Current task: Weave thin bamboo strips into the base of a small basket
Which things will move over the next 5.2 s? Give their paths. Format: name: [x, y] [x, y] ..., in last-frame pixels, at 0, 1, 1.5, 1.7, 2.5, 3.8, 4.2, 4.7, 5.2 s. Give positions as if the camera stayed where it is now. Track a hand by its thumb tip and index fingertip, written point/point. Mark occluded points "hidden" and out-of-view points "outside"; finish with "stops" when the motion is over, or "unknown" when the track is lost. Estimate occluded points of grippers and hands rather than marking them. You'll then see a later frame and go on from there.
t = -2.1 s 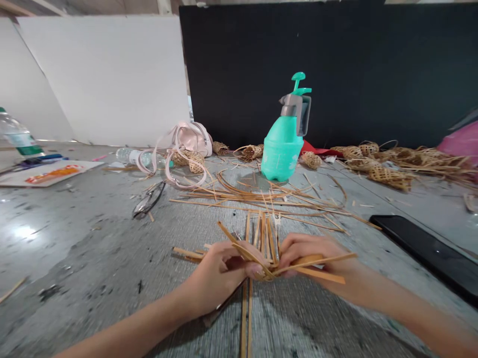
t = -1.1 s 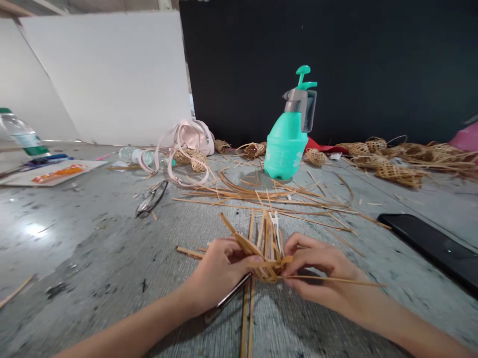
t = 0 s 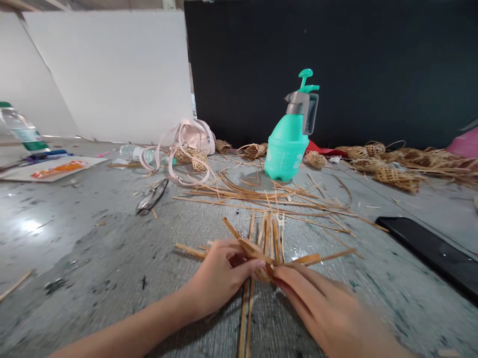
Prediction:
left hand: [264, 259]/[266, 272] [262, 295]/[267, 308] [263, 298]/[264, 309] [267, 287]/[268, 298] [259, 282]/[266, 286] [266, 278]/[272, 269] [265, 279]/[260, 238] [272, 277]/[275, 279] [271, 277]/[273, 272]
right hand: [309, 291]/[275, 288] [281, 280]/[279, 279] [276, 277]/[268, 282] [277, 277]/[268, 283] [274, 272]/[280, 291] [282, 280]/[255, 289] [283, 279]/[270, 281] [280, 274]/[274, 288] [276, 279]/[268, 289]

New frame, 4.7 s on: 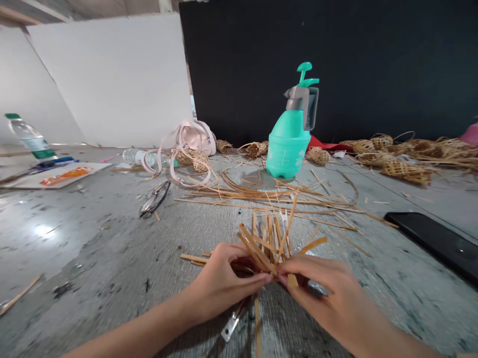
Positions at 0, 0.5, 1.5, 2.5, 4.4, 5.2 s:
long white clip: [285, 229] [284, 228] [284, 225] [272, 221] [278, 225] [282, 227]
left hand: [274, 278]/[277, 280] [273, 278]/[275, 273] [273, 278]/[280, 287] [268, 255]/[266, 259] [266, 261]/[274, 270] [272, 264]/[274, 266]
right hand: [283, 275]/[278, 289] [279, 281]/[271, 291] [284, 269]/[280, 280] [281, 274]/[274, 266] [442, 252]/[456, 228] [337, 260]/[325, 251]

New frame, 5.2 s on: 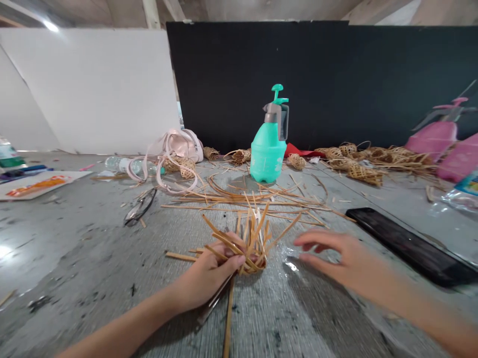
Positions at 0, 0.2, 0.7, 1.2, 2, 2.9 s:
long white clip: [259, 226] [262, 233] [268, 236] [273, 240] [269, 239] [267, 235]
left hand: [250, 257]/[252, 259] [250, 261]/[249, 262] [254, 261]/[249, 260] [253, 263]/[254, 267] [247, 259]/[244, 256] [243, 254]/[241, 252]
right hand: [305, 251]/[297, 245] [267, 262]/[262, 242] [262, 276]/[264, 234] [262, 276]/[258, 247] [262, 263]/[258, 255] [266, 255]/[267, 236]

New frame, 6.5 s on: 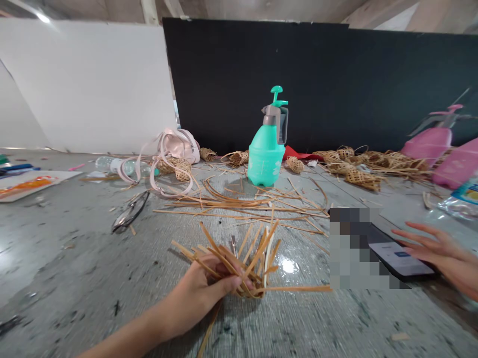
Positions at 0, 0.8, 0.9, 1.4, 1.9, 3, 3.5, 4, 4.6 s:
partly woven bamboo basket: [245, 278] [241, 267] stops
long white clip: [269, 251] [261, 238] [261, 237] [259, 236] [259, 235] [259, 236] [259, 236] [259, 234] [255, 226]
left hand: [245, 277]/[249, 284] [237, 270]/[245, 276] [237, 272]/[247, 278] [236, 269]/[246, 275] [234, 268]/[245, 273] [233, 268]/[244, 271] [235, 268]/[246, 275] [236, 267]/[244, 276] [240, 270]/[247, 277]
right hand: [404, 241]/[402, 225] [365, 202]/[364, 196] [372, 209]/[371, 200] [377, 213]/[382, 202] [372, 208]/[376, 200] [380, 211]/[385, 194] [378, 223]/[366, 205] [332, 239]/[330, 239] [253, 271]/[249, 281]

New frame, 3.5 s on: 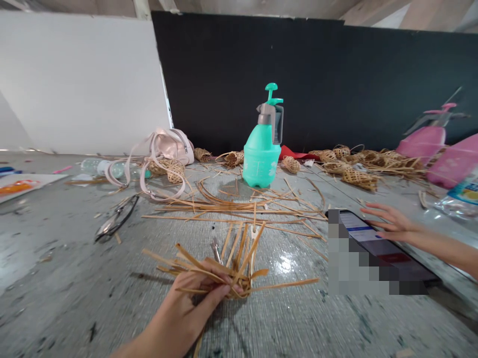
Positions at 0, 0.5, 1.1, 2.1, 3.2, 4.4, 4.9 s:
partly woven bamboo basket: [235, 279] [235, 279] [234, 284] [236, 287] [242, 297] [234, 284] [233, 286]
long white clip: [253, 246] [253, 244] [248, 236] [248, 241] [286, 242] [290, 309] [284, 317]
left hand: [226, 283]/[238, 290] [228, 282]/[236, 292] [231, 286]/[239, 294] [234, 288]/[232, 290] [230, 297]/[237, 289] [233, 282]/[233, 273] [232, 283]/[233, 273]
right hand: [377, 226]/[364, 207] [331, 247]/[329, 247] [245, 288]/[241, 300] [254, 272]/[253, 251] [302, 220]/[300, 227] [252, 294]/[252, 282] [251, 303]/[245, 308]

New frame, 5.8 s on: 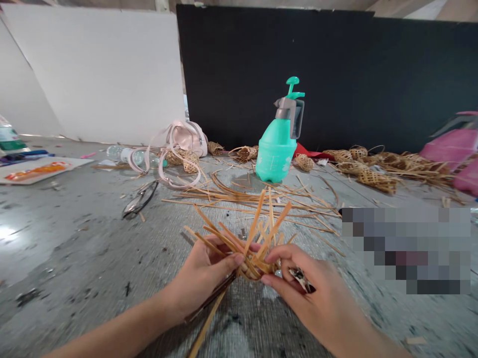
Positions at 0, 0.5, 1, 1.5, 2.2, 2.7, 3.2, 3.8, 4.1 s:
partly woven bamboo basket: [253, 261] [256, 261] [257, 265] [257, 268] [244, 245] [250, 257] [252, 261] stops
long white clip: [300, 279] [308, 256] [298, 234] [281, 261] [263, 230] [265, 237] [271, 243] [275, 247] [277, 247]
left hand: [254, 257]/[257, 253] [254, 257]/[249, 252] [254, 264]/[250, 261] [258, 266]/[257, 266] [246, 247]/[248, 246] [247, 264]/[260, 263] [249, 269]/[259, 270] [251, 272]/[265, 273] [249, 265]/[257, 271]
right hand: [266, 272]/[264, 269] [314, 232]/[295, 223] [310, 213]/[315, 206] [280, 251]/[289, 243] [279, 228]/[276, 215] [254, 275]/[266, 277] [267, 270]/[267, 269] [268, 272]/[259, 274] [265, 270]/[261, 275]

